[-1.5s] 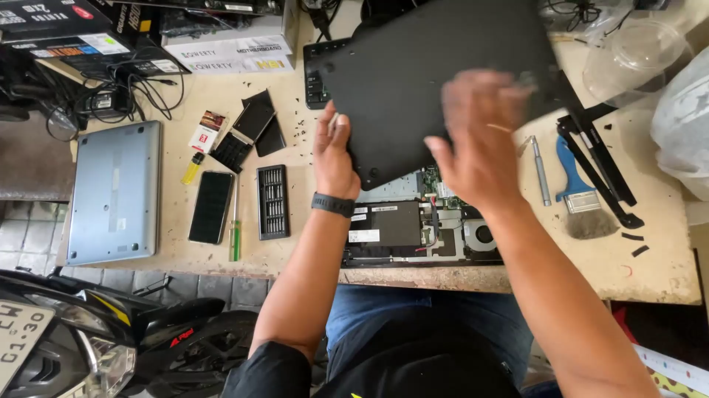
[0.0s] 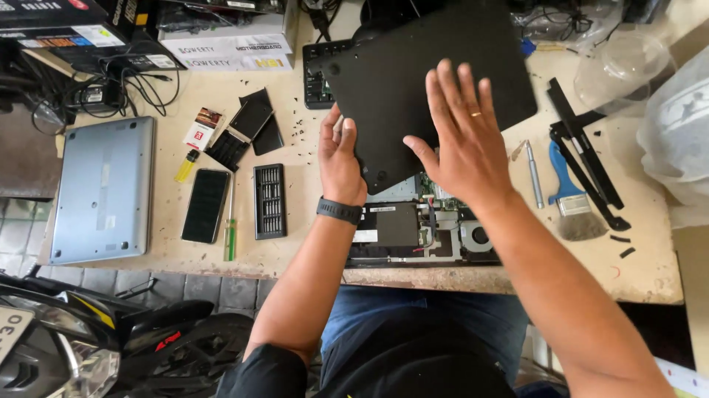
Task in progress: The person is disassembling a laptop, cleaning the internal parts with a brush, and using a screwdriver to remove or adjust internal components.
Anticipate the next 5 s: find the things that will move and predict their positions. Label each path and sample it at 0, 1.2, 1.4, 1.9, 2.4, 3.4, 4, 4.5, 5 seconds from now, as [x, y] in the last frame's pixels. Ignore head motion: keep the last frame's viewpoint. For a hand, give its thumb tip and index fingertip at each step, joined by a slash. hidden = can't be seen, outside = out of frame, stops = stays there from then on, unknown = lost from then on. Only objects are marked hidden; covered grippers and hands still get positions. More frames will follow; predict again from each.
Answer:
black laptop bottom cover: [427, 88] [398, 88] [390, 89] [358, 82] [269, 83] [276, 96] [325, 94] [328, 97] [342, 98]
blue-handled paintbrush: [569, 197] [569, 197] [569, 197] [569, 197] [569, 197] [576, 199] [504, 141] [443, 89] [454, 120]
silver precision screwdriver: [534, 175] [534, 175] [541, 165] [543, 177] [545, 186] [537, 193] stops
left hand: [347, 122]/[342, 105] [312, 144]/[301, 130] [302, 148]/[303, 144] [307, 148]/[317, 140] [307, 154]/[315, 140] [338, 167]/[362, 169] [353, 175]/[375, 173] [339, 182]/[355, 179] [334, 177]/[348, 175]
right hand: [404, 138]/[431, 75] [532, 163]/[552, 156] [527, 182]/[538, 175] [550, 177]/[559, 150] [533, 200]/[550, 184] [554, 200]/[567, 191] [485, 139]/[485, 130] [438, 93]/[445, 85] [448, 119]/[456, 109]

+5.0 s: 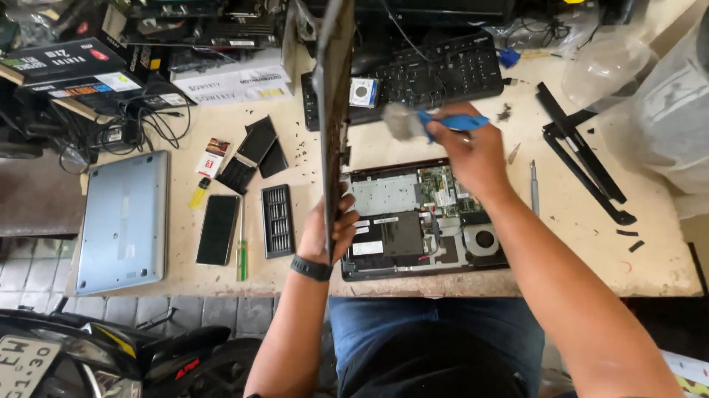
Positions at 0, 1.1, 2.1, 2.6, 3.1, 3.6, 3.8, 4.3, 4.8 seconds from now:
black laptop bottom cover: [335, 116] [192, 155] [180, 165] [173, 169] [173, 178] [180, 174] [182, 171] [178, 172] [178, 165]
blue-handled paintbrush: [427, 124] [380, 122] [338, 147] [315, 147] [312, 151] [330, 187] [331, 148] [348, 169] [351, 149]
left hand: [332, 190]/[345, 187] [286, 203]/[307, 192] [272, 197]/[300, 187] [265, 200]/[289, 189] [264, 200]/[287, 189] [271, 198]/[295, 188] stops
right hand: [432, 126]/[438, 117] [424, 136]/[426, 131] [372, 168]/[376, 155] [370, 169]/[364, 168] [366, 168]/[358, 163] [389, 186]/[392, 189] [398, 172]/[389, 168] [404, 196]/[401, 198] [391, 170]/[383, 167]

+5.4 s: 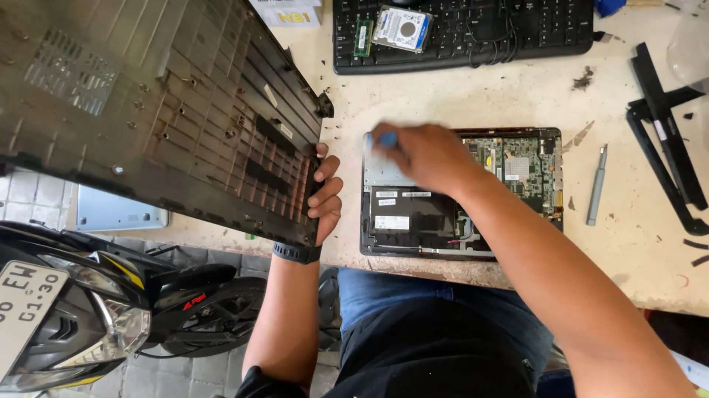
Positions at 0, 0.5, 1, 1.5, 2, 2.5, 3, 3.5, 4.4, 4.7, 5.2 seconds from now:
black laptop bottom cover: [177, 108] [181, 111] [192, 106] [180, 109] [189, 104] [194, 110] [195, 108] [193, 102] [194, 97] [209, 96] [221, 87]
blue-handled paintbrush: [382, 142] [410, 93] [429, 95] [407, 111] [514, 84] [497, 92] [407, 122] [446, 119] [513, 173] [538, 174] [580, 222]
left hand: [284, 160]/[318, 147] [290, 160]/[323, 151] [298, 160]/[333, 154] [292, 162]/[326, 154] [304, 162]/[329, 155] [307, 164]/[337, 156] [299, 162]/[334, 153] [301, 163]/[337, 153] [295, 161]/[327, 151] [316, 160]/[346, 153] [322, 161]/[345, 152]
right hand: [383, 150]/[376, 152] [404, 106]/[400, 96] [429, 99]/[428, 89] [406, 130]/[405, 129] [497, 94]/[497, 89] [486, 102]/[492, 108] [407, 130]/[397, 133] [446, 126]/[439, 118] [511, 188]/[508, 191] [536, 181]/[534, 182] [578, 225]/[568, 232]

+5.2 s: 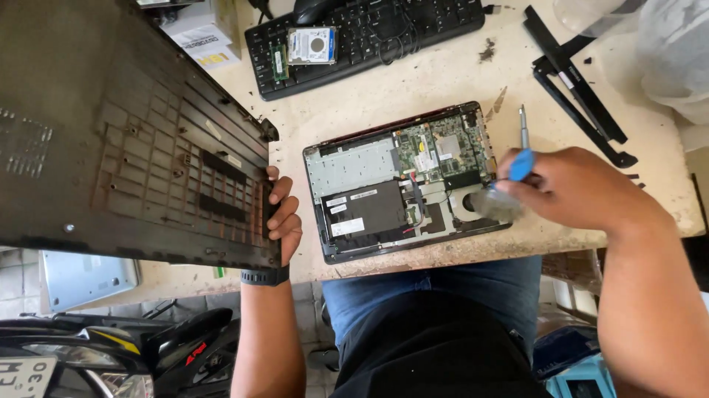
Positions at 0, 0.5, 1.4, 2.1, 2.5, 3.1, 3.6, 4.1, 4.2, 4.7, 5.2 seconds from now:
black laptop bottom cover: [131, 142] [139, 127] [378, 169] [402, 182] [400, 183] [400, 182] [402, 185] [404, 173] [404, 164] [402, 141] [401, 143]
blue-handled paintbrush: [510, 184] [597, 140] [585, 173] stops
left hand: [254, 186]/[271, 173] [236, 202]/[261, 181] [290, 195]/[287, 195] [334, 191]/[305, 177] [338, 192]/[311, 177] [337, 190]/[309, 174] [330, 191]/[310, 177] [291, 189]/[297, 160] [271, 165]/[291, 151] [271, 154]/[290, 137] [272, 158]/[285, 138]
right hand: [503, 187]/[500, 196] [601, 156]/[599, 152] [627, 226]/[602, 196] [489, 202]/[507, 179] [485, 199]/[502, 176] [486, 203]/[501, 174] [488, 210]/[504, 174] [521, 203]/[519, 155] [529, 168]/[528, 141] [534, 118]/[539, 99] [524, 135]/[529, 109]

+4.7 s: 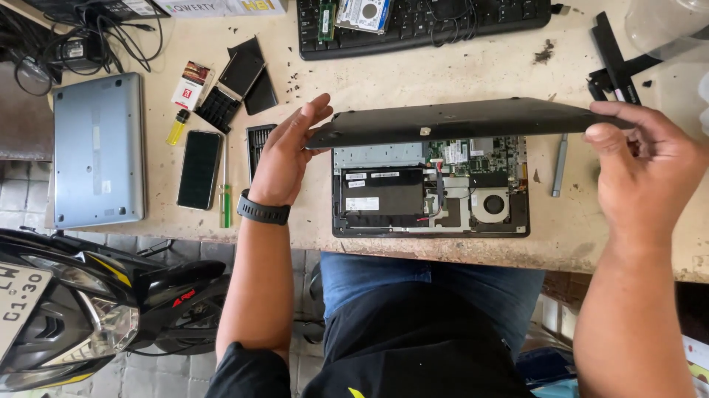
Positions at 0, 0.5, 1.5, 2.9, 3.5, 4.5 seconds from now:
black laptop bottom cover: [443, 122] [442, 124] [438, 126] [433, 135] [433, 160] [434, 147]
left hand: [307, 108]/[327, 96] [308, 112]/[321, 97] [307, 115]/[321, 104] [312, 123]/[324, 113] [318, 144]/[328, 135] [317, 139]/[325, 124]
right hand: [589, 124]/[597, 106] [573, 139]/[583, 115] [567, 140]/[578, 114] [559, 164]/[568, 135] [540, 223]/[553, 177] [544, 196]/[563, 153]

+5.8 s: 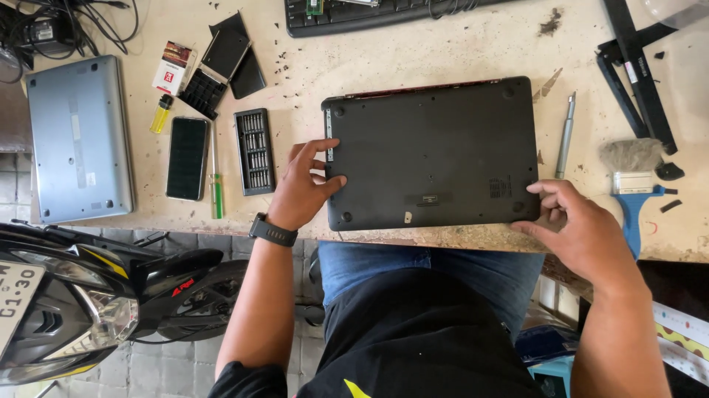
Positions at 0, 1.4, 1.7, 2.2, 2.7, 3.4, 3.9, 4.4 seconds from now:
black laptop bottom cover: [430, 155] [435, 128] [438, 130] [435, 152] [432, 151] [429, 156] stops
left hand: [341, 179]/[337, 146] [311, 120]/[316, 104] [313, 121]/[317, 104] [331, 151]/[323, 131] [345, 165]/[329, 132] [352, 156]/[335, 132] [351, 143]/[325, 106] [357, 150]/[328, 111]
right hand: [514, 233]/[532, 192] [561, 173]/[588, 140] [556, 186]/[579, 153] [532, 231]/[546, 196] [521, 214]/[540, 176] [520, 208]/[541, 175] [524, 207]/[535, 173] [518, 200]/[538, 159]

